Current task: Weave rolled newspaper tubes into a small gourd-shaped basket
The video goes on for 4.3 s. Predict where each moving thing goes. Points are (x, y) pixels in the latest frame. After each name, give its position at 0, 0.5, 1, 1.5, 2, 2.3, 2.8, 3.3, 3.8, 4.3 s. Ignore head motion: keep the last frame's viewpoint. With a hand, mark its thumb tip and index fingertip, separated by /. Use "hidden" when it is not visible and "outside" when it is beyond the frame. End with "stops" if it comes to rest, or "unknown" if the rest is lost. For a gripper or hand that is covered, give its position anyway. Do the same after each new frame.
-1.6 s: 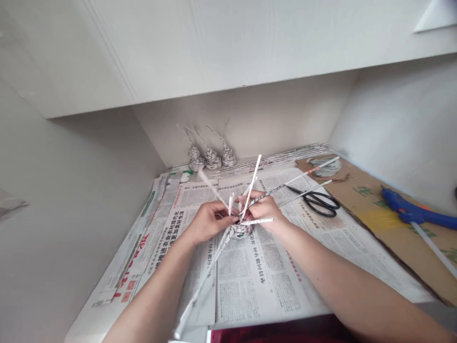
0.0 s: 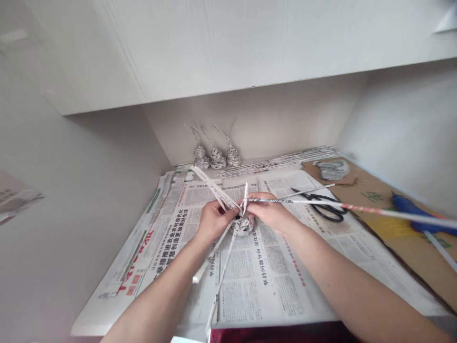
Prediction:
right hand: (244, 206)/(239, 203) (242, 204)/(246, 207) (243, 209)/(246, 209) (242, 202)/(245, 211) (243, 205)/(243, 204) (240, 206)/(241, 204) (242, 202)/(243, 201) (245, 202)/(249, 211) (241, 208)/(240, 205) (248, 213)/(238, 207)

